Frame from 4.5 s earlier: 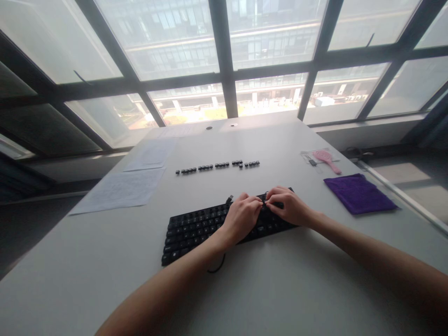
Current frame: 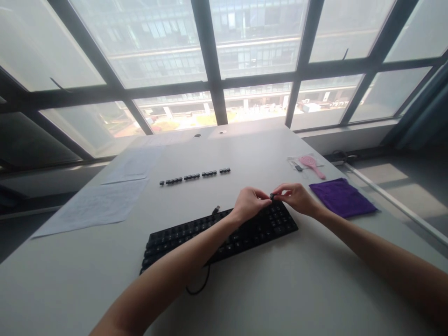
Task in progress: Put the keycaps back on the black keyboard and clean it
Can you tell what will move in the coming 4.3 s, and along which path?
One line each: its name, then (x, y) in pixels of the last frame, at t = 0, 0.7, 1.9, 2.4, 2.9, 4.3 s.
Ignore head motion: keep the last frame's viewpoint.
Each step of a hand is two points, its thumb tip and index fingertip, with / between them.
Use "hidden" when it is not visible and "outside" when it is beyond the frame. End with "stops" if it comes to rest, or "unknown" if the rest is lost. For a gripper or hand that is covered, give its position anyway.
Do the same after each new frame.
left hand: (272, 202)/(271, 202) (273, 205)/(275, 209) (270, 206)/(276, 206) (270, 207)/(276, 206) (270, 207)/(276, 207) (161, 188)/(165, 185)
right hand: (273, 197)/(272, 195) (278, 203)/(274, 206) (278, 203)/(277, 200) (281, 203)/(277, 204) (283, 206)/(278, 208) (167, 186)/(166, 186)

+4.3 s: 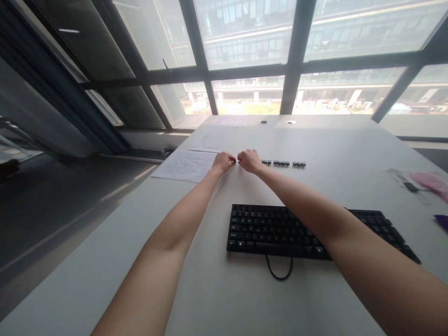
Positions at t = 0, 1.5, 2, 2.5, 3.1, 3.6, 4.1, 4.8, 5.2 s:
black keycap: (234, 161) (236, 206) (236, 207) (235, 206) (235, 206) (235, 206) hidden hidden hidden
black keycap: (239, 161) (249, 206) (247, 208) (247, 208) (248, 209) (249, 209) hidden hidden hidden
black keycap: hidden (246, 163) (246, 163) (246, 163) (246, 163) (246, 163) (246, 163) (246, 172) (262, 207)
black keycap: hidden (252, 163) (252, 163) (252, 163) (252, 163) (252, 163) (252, 163) (257, 170) (267, 204)
left hand: (234, 162)/(237, 160) (235, 208)/(241, 209) (235, 209)/(242, 210) (230, 204)/(238, 197) (229, 202)/(236, 200) (228, 198)/(233, 198) (244, 163)/(247, 156) (247, 172)/(246, 170) (261, 206)/(263, 204)
right hand: (240, 162)/(239, 161) (250, 204)/(247, 206) (249, 206)/(245, 211) (249, 208)/(246, 214) (248, 210)/(246, 214) (250, 210)/(245, 213) (255, 160)/(253, 158) (256, 173)/(255, 170) (269, 206)/(266, 204)

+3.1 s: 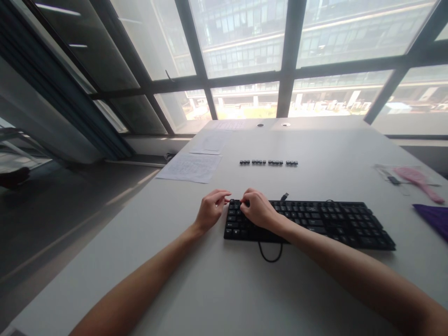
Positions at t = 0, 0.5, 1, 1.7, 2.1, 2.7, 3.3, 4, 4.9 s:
black keycap: (242, 162) (242, 162) (242, 162) (241, 170) (255, 200) (256, 199) (256, 201) (251, 199) (251, 198)
black keycap: (248, 162) (248, 162) (248, 162) (251, 169) (259, 198) stops
left hand: (226, 197)/(232, 196) (225, 194)/(230, 194) (241, 163)/(243, 157) (242, 171)/(242, 169) (255, 200)/(256, 198) (254, 202)/(259, 204) (254, 202)/(259, 205) (250, 200)/(253, 200) (251, 199)/(250, 198)
right hand: (243, 204)/(241, 208) (245, 204)/(240, 207) (251, 160)/(248, 158) (251, 171)/(250, 169) (262, 200)/(259, 198) (262, 200)/(259, 205) (261, 202)/(260, 207) stops

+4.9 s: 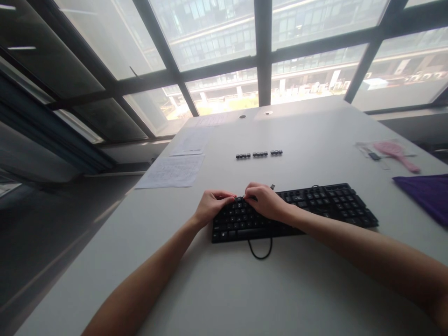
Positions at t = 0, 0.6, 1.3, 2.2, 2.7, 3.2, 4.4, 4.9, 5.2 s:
black keycap: (237, 157) (237, 157) (237, 157) (233, 162) (252, 195) (254, 196) stops
black keycap: (242, 156) (242, 156) (242, 156) (238, 156) (260, 192) (258, 195) stops
left hand: (236, 198)/(236, 197) (236, 201)/(239, 202) (232, 188)/(234, 186) (235, 162)/(234, 162) (254, 194)/(257, 194) (253, 196)/(258, 197) stops
right hand: (248, 199)/(248, 205) (247, 198)/(249, 206) (255, 192)/(245, 197) (238, 155)/(237, 156) (262, 192)/(261, 194) (261, 195)/(259, 199) stops

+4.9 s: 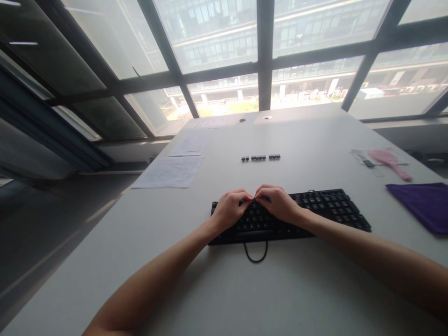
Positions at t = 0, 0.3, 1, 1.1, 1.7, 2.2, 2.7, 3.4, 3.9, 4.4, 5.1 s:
black keycap: (243, 160) (243, 160) (243, 160) (243, 160) (242, 159) (264, 196) (265, 196) (266, 198) hidden hidden hidden
black keycap: (247, 159) (247, 159) (247, 159) (247, 159) (247, 157) (268, 194) (268, 195) (269, 196) hidden hidden hidden
black keycap: (253, 158) (253, 158) (253, 158) (253, 158) (253, 158) (253, 158) (253, 158) (253, 158) (253, 158) (247, 158) (278, 194)
black keycap: (256, 158) (256, 158) (256, 158) (256, 158) (256, 158) (256, 158) (256, 158) (256, 158) (256, 158) (253, 155) (283, 192)
left hand: (251, 201)/(256, 203) (250, 202)/(255, 203) (242, 168)/(243, 167) (240, 161)/(241, 159) (242, 161)/(243, 160) (263, 196)/(265, 197) (262, 198)/(266, 199) (263, 200)/(268, 202) (249, 158)/(251, 155) (247, 158)/(248, 157) (277, 195)/(279, 196)
right hand: (257, 199)/(255, 204) (258, 201)/(256, 206) (257, 174)/(254, 174) (253, 162)/(250, 162) (248, 157)/(246, 160) (270, 194)/(267, 196) (270, 197)/(266, 200) (270, 199)/(267, 204) (261, 156)/(258, 155) (255, 155)/(253, 157) (284, 193)/(282, 194)

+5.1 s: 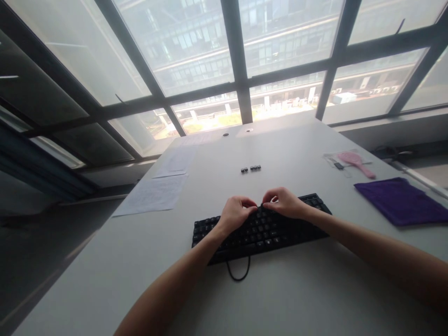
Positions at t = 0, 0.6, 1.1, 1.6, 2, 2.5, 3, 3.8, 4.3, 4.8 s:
left hand: (256, 208)/(259, 208) (257, 209)/(260, 208) (257, 209)/(260, 209) (257, 210)/(261, 211) (258, 209)/(262, 211) (259, 209)/(262, 210) (257, 210)/(263, 212) (242, 195)/(242, 197) (234, 191)/(232, 197) (226, 191)/(228, 192)

